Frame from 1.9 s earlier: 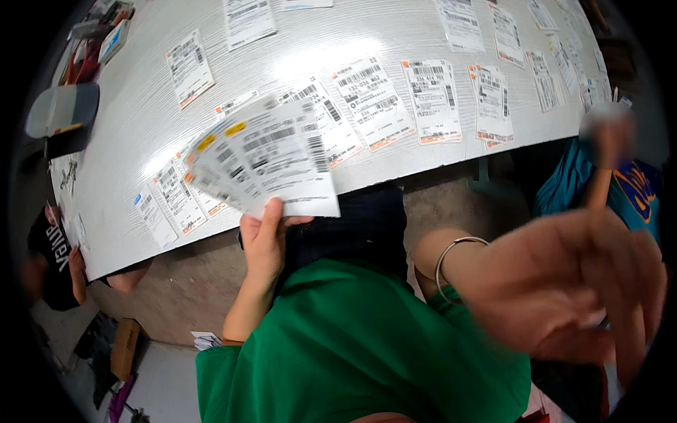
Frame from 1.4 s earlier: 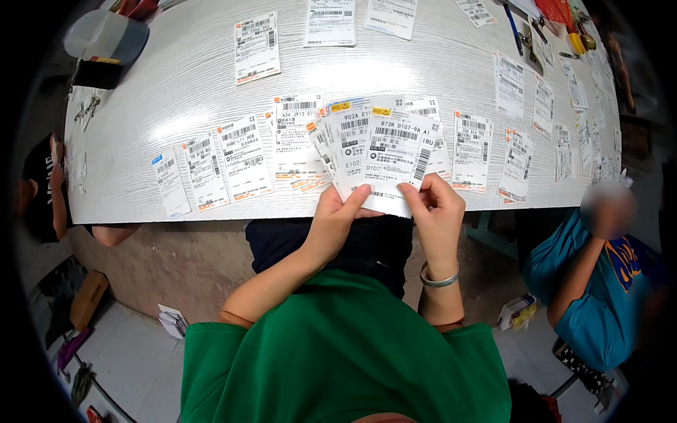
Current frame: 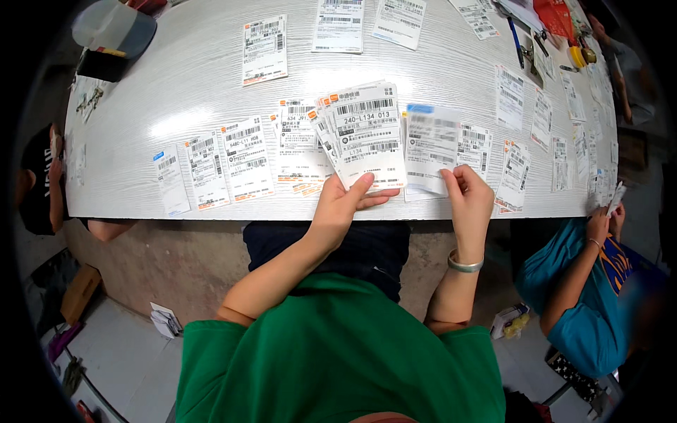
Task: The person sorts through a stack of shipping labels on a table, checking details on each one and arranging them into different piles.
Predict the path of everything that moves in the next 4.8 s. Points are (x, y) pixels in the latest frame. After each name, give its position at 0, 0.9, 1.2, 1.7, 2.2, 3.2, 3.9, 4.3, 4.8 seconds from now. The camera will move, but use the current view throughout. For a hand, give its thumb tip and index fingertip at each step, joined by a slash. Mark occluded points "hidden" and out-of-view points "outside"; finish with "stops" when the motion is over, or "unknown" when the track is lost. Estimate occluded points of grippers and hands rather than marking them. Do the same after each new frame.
fanned stack of shipping labels: (360, 137) (333, 143) (221, 155) (123, 235) (154, 209) (292, 156) (336, 152) (346, 147) (398, 153)
shipping label with blue tag: (432, 150) hidden hidden (418, 149) (418, 149) (418, 149) hidden hidden hidden
orange-logo shipping label (340-L34): (370, 137) (422, 149) (385, 148) (222, 178) (205, 179) stops
orange-logo shipping label (200-Y112): hidden (340, 143) (229, 151) (132, 232) (164, 199) (455, 151) hidden hidden hidden
orange-logo shipping label (310-P00): hidden hidden hidden hidden hidden (304, 156) (396, 158) (427, 150) (427, 150)
orange-logo shipping label (507 N704): hidden hidden hidden hidden hidden hidden (345, 149) (376, 162) (509, 187)
left hand: (371, 174)/(378, 163) (342, 180)/(353, 169) (247, 185)/(251, 172) (144, 236)/(138, 226) (178, 223)/(176, 210) (306, 195)/(315, 184) (351, 191)/(354, 177) (362, 193)/(366, 178) (399, 195)/(405, 189)
right hand: (446, 173)/(454, 183) (429, 172)/(431, 185) (401, 171)/(399, 177) (240, 187)/(264, 191) (246, 190)/(259, 188) (457, 174)/(458, 193) (411, 181)/(414, 190) (411, 183)/(423, 187) (505, 204)/(495, 208)

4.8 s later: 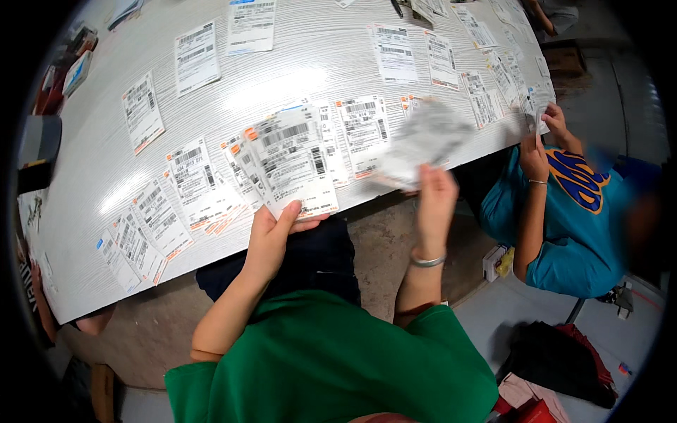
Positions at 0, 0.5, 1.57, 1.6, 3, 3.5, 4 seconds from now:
fanned stack of shipping labels: (286, 161) (335, 136) (268, 152) (262, 154) (181, 193) (199, 185) (214, 171)
orange-logo shipping label (507 N704): (423, 146) hidden hidden hidden (364, 137) stops
orange-logo shipping label (500 A07): hidden (365, 149) (358, 150) (359, 150) hidden (282, 179) (275, 173)
left hand: (298, 202)/(308, 191) (355, 180)/(353, 166) (288, 191)/(295, 179) (283, 194)/(290, 180) (210, 226)/(213, 208) (222, 215)/(212, 195) (234, 211)/(231, 194)
right hand: (422, 166)/(414, 174) (426, 161)/(435, 162) (368, 177)/(370, 184) (367, 177)/(369, 183) (547, 339)/(525, 348) (301, 201)/(285, 205) (293, 197)/(283, 201)

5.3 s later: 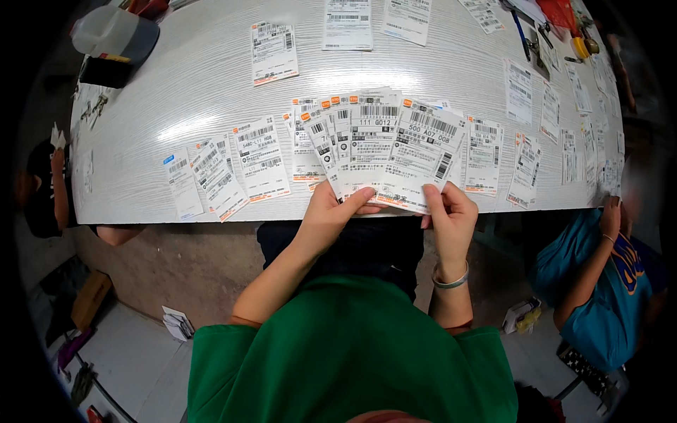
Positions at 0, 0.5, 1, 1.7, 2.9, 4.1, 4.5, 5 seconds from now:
fanned stack of shipping labels: (354, 146) (357, 147) (353, 147) (351, 141) (141, 200) (172, 164) (189, 152) (213, 131)
orange-logo shipping label (500 A07): (420, 157) (419, 156) (418, 159) (442, 163) (302, 253) (442, 345) (345, 244) (385, 286)
orange-logo shipping label (111 9012): (372, 143) (375, 143) (387, 139) hidden hidden hidden hidden hidden
orange-logo shipping label (770-H03): hidden hidden (359, 146) (369, 144) (150, 191) (186, 160) (204, 149) (229, 131)
left hand: (368, 189)/(371, 176) (375, 191)/(377, 176) (368, 186)/(376, 177) (358, 184)/(360, 165) (166, 206)/(159, 195) (201, 187)/(195, 171) (218, 179)/(212, 163) (239, 164)/(236, 148)
right hand: (428, 188)/(423, 190) (424, 189)/(419, 190) (421, 187)/(413, 184) (447, 190)/(435, 189) (334, 245)/(346, 251) (431, 322)/(420, 327) (383, 245)/(388, 248) (402, 265)/(415, 262)

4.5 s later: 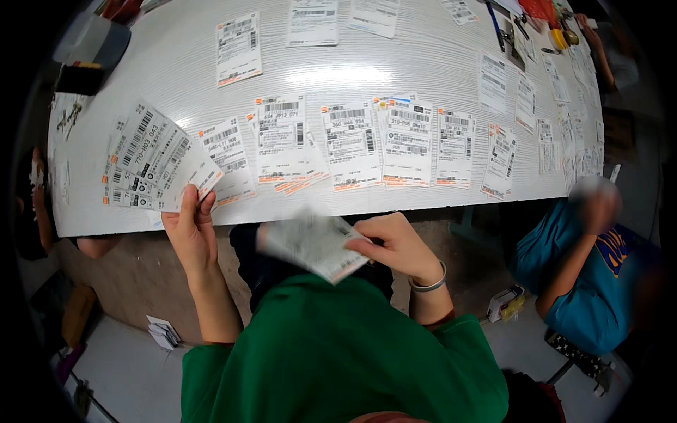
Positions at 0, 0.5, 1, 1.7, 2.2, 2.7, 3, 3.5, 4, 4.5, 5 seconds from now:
fanned stack of shipping labels: (157, 161) (178, 139) (204, 131) (240, 137) (246, 137) (287, 152) (293, 151) (300, 157) (313, 155) (296, 164) (295, 160)
orange-logo shipping label (500 A07): (315, 245) (358, 287) (474, 153) (468, 151) (460, 148) stops
orange-logo shipping label (770-H03): (171, 157) (194, 137) (224, 131) (261, 139) (268, 139) (305, 154) (312, 155) (322, 160) (342, 161) (337, 170) (367, 156)
left hand: (187, 187)/(180, 170) (206, 171)/(203, 155) (228, 171)/(224, 154) (265, 182)/(262, 162) (269, 183)/(266, 163) (300, 193)/(293, 170) (302, 186)/(295, 164) (304, 195)/(303, 178) (310, 197)/(319, 184) (304, 197)/(319, 186) (299, 197)/(314, 186)
right hand: (353, 245)/(359, 247) (374, 265)/(387, 260) (484, 175)/(475, 184) (483, 173)/(487, 176) (506, 178)/(500, 183) (476, 170)/(488, 174) (400, 180)/(407, 179) (341, 192)/(349, 188) (356, 182)/(370, 192) (368, 181)/(364, 188) (379, 180)/(385, 189)

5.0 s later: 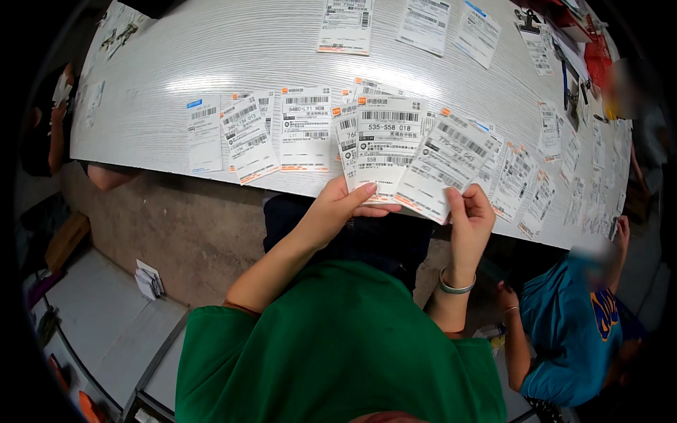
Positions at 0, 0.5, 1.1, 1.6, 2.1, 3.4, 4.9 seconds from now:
fanned stack of shipping labels: (379, 148) (379, 148) (217, 117) (157, 135) (132, 157) (272, 143) (304, 144)
orange-logo shipping label (770-H03): (444, 166) (447, 172) (420, 189) (445, 313) (490, 321) hidden hidden
left hand: (376, 184)/(387, 179) (376, 188)/(382, 174) (245, 148)/(237, 132) (189, 153)/(181, 136) (163, 165)/(154, 152) (278, 181)/(284, 165) (302, 178)/(303, 167)
right hand: (449, 190)/(452, 201) (452, 196)/(453, 205) (435, 212)/(445, 228) (414, 298)/(415, 298) (410, 313)/(418, 296) (305, 160)/(314, 166) (484, 158)/(479, 155)

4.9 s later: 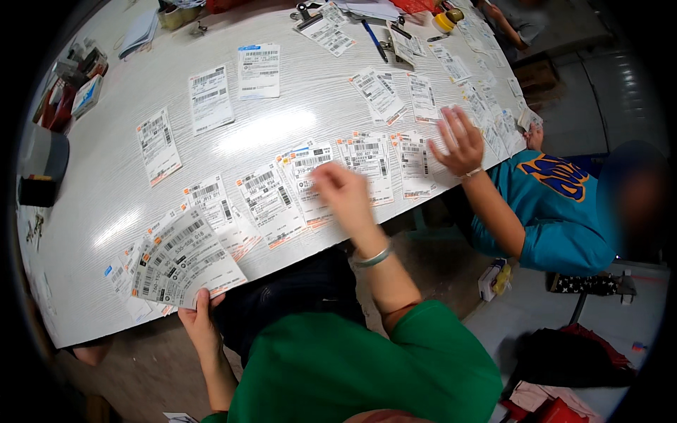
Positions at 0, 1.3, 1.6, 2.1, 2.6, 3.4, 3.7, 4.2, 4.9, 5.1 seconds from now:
fanned stack of shipping labels: (185, 262) (205, 248) (198, 253) (193, 259) (192, 255) (192, 253) (186, 255) (182, 259) (192, 252) (194, 247)
orange-logo shipping label: (378, 95) (378, 95) (377, 95) (387, 94) (465, 94) (366, 99) (334, 87) (302, 85) (294, 95) (294, 95)
black-and-white shipping label: hidden hidden hidden hidden (382, 90) (382, 90) (348, 75) (307, 79) (280, 99) (280, 99)
left hand: (199, 289)/(197, 278) (218, 277)/(215, 266) (212, 282)/(210, 270) (208, 286)/(205, 273) (205, 283)/(202, 270) (205, 284)/(204, 273) (200, 283)/(198, 270) (195, 288)/(194, 274) (205, 283)/(206, 267) (207, 280)/(208, 264)
right hand: (316, 176)/(313, 176) (402, 120)/(404, 122) (392, 113)/(408, 98) (406, 105)/(413, 99) (469, 121)/(466, 124) (390, 108)/(394, 111) (361, 94)/(367, 97) (331, 94)/(337, 100) (285, 195)/(284, 192) (264, 242)/(260, 243)

